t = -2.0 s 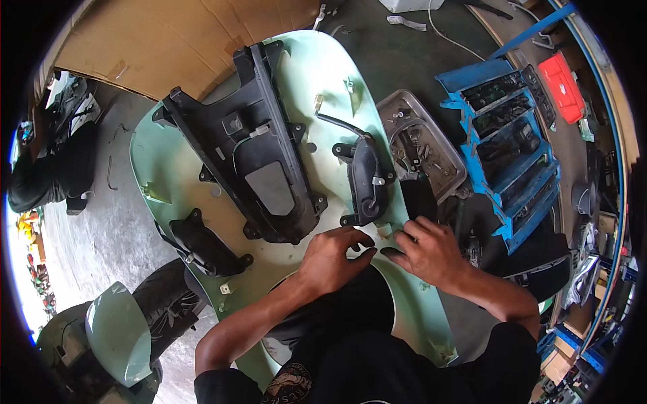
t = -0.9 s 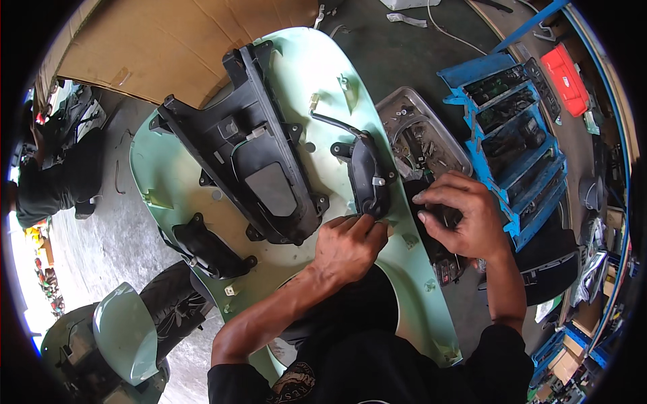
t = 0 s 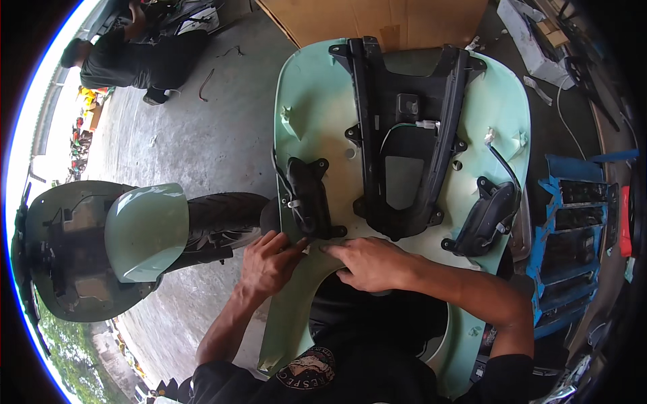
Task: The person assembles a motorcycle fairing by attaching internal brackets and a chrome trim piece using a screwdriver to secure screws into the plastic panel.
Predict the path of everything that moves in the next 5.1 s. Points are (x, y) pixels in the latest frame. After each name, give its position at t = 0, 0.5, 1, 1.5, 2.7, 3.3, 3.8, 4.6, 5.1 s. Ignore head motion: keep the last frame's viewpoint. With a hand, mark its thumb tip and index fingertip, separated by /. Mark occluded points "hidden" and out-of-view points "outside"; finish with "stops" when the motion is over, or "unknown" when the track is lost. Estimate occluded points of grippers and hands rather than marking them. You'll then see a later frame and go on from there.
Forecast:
mint green fairing panel: (396, 207) (337, 196) (330, 186) (315, 185) (382, 203) (389, 205) (395, 206) (387, 201) (387, 201)
small metal clip: hidden hidden hidden hidden (315, 260) (299, 254) stops
left hand: (299, 259)/(303, 240) (257, 266)/(253, 267) (254, 248)/(250, 242) (232, 254)/(231, 242) (259, 249)/(260, 257) (306, 261)/(280, 244) (305, 260)/(279, 245) (344, 212)/(403, 221) (425, 258)/(425, 255)
right hand: (341, 268)/(336, 248) (516, 220)/(520, 217) (504, 215)/(507, 212) (490, 238)/(493, 230) (329, 258)/(332, 252) (312, 250)/(311, 255) (315, 250)/(311, 252) (386, 273)/(387, 256) (437, 268)/(437, 254)

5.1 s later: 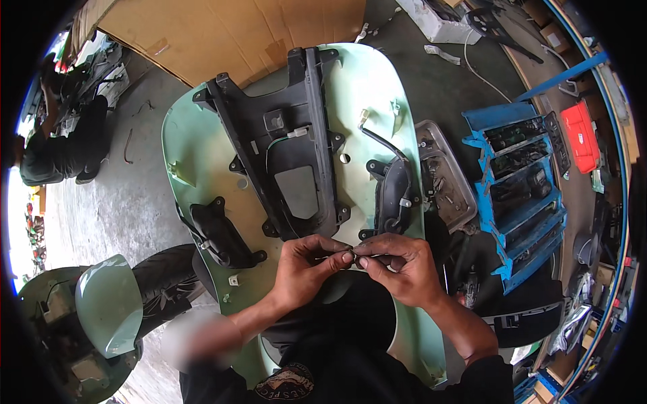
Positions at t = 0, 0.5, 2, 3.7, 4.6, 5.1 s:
small metal clip: (353, 254) (358, 262) (392, 251) (394, 253) (387, 253) (394, 253)
left hand: (348, 257)/(348, 254) (352, 264)/(353, 260) (383, 252)/(384, 255) (388, 254)/(385, 257) (371, 247)/(382, 254) (393, 250)/(381, 259)
right hand: (362, 264)/(357, 250) (366, 269)/(380, 267) (404, 224)/(414, 203) (405, 229)/(417, 207) (387, 254)/(418, 207) (422, 227)/(432, 215)

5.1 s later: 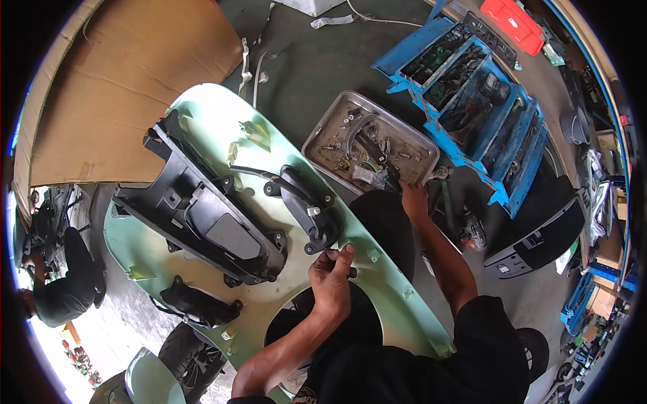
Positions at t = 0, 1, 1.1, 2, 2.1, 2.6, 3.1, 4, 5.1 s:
mint green fairing panel: (243, 247) (250, 244) (250, 244) (250, 244) (250, 244) (250, 244) (250, 244) (231, 237) (233, 252)
curved chrome trim piece: (245, 73) (245, 73) (260, 103) (381, 29) (403, 24) (126, 92) (64, 236) hidden (68, 183)
small metal clip: (349, 248) (363, 232) (363, 232) (363, 232) (363, 232) (363, 232) (363, 232) hidden hidden
left hand: (349, 245)/(342, 258) (144, 319)/(144, 305) (154, 330)/(155, 318) (123, 218)/(131, 210) (134, 163)/(142, 154) (60, 83)/(65, 88) (198, 105)/(188, 102) (183, 118)/(174, 86) (198, 77)/(210, 87)
right hand: (395, 196)/(400, 178) (317, 147)/(318, 143) (298, 154)/(300, 144) (404, 66)/(394, 76) (431, 75)/(418, 77) (363, 178)/(315, 149) (446, 248)/(424, 217) (441, 263)/(430, 238) (377, 218)/(380, 171)

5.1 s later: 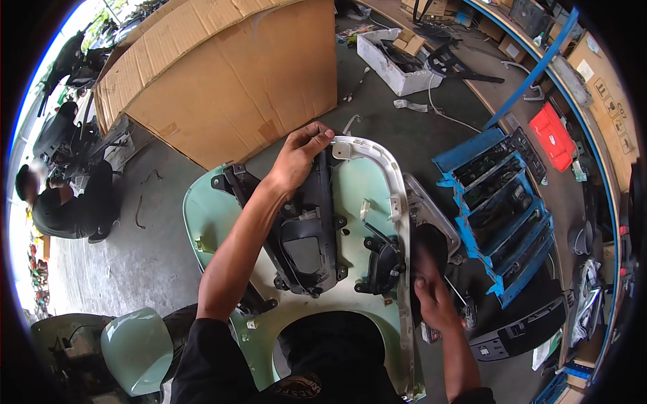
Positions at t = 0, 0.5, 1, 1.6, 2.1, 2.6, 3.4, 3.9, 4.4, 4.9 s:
mint green fairing panel: (305, 271) (302, 279) (307, 281) (263, 318) (272, 315) (278, 315) (311, 296) (311, 296) (300, 298) (303, 301)
curved chrome trim piece: (402, 227) (401, 238) (398, 238) (321, 282) (330, 275) (344, 250) (394, 227) (397, 240) (379, 238) (385, 238)
long green-handled screwdriver: (425, 248) (425, 248) (425, 248) (425, 248) (425, 248) (425, 248) (425, 248) (425, 248) (425, 248) (448, 158)
left hand: (332, 130)/(335, 141) (324, 137)/(328, 150) (317, 146)/(314, 157) (195, 215)/(197, 208) (211, 208)/(218, 210) (264, 188)/(269, 200) (336, 162)/(337, 171) (331, 163)/(335, 170) (298, 168)/(300, 180) (309, 166)/(309, 179)
right hand: (413, 279)/(423, 248) (392, 201)/(385, 182) (359, 177)/(355, 159) (419, 233)/(420, 231) (417, 229)/(418, 226) (422, 204)/(428, 200) (347, 180)/(349, 173) (342, 181)/(342, 173) (416, 251)/(422, 242) (443, 177)/(441, 179)

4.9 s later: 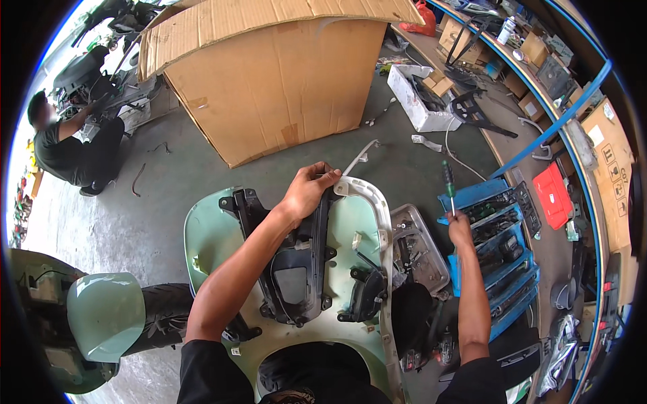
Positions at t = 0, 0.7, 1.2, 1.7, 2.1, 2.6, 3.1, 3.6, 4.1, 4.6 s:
curved chrome trim piece: (387, 252) (383, 253) (382, 251) (382, 251) (382, 250) (381, 251) (385, 245) (383, 260) (382, 267) (385, 262)
long green-handled screwdriver: (451, 194) (373, 46) (326, 67) (367, 41) (361, 39) (365, 42) (357, 30) (389, 35) (386, 43) (408, 54)
left hand: (331, 171)/(327, 184) (336, 171)/(331, 183) (336, 171)/(333, 182) (336, 171)/(331, 183) (334, 173)/(330, 183) (334, 172)/(329, 184) (342, 172)/(336, 184) stops
right hand: (441, 212)/(438, 214) (357, 75)/(358, 62) (328, 117)/(320, 104) (349, 56)/(348, 41) (385, 3)/(350, 7) outside/(359, 12) outside unknown

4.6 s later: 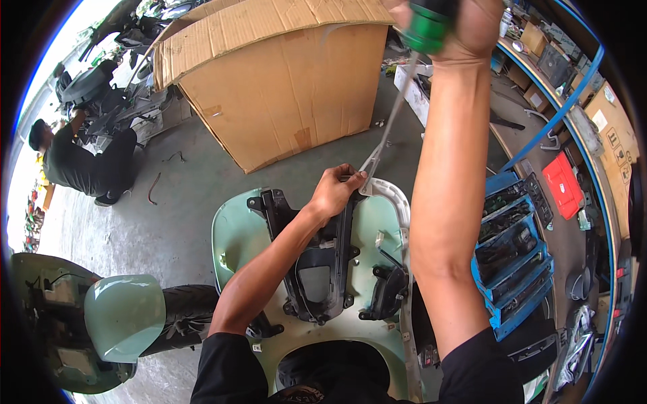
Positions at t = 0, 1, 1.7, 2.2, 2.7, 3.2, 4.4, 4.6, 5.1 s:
mint green fairing panel: (317, 300) (316, 300) (313, 303) (311, 302) (315, 301) (318, 299) (341, 290) (340, 290) (365, 289)
curved chrome trim piece: (407, 258) (404, 248) (396, 254) (387, 247) (402, 258) (407, 258) (395, 264) (382, 255) (404, 256)
long green-handled screwdriver: (417, 56) (416, 62) (391, 44) (373, 46) (387, 44) (388, 46) (430, 270) (447, 277) (447, 277)
left hand: (365, 175)/(359, 186) (362, 174)/(357, 186) (358, 174)/(352, 187) (354, 175)/(350, 187) (359, 175)/(354, 187) (358, 176)/(354, 187) (382, 202)/(371, 196) (361, 192)/(351, 185) (376, 197)/(389, 178)

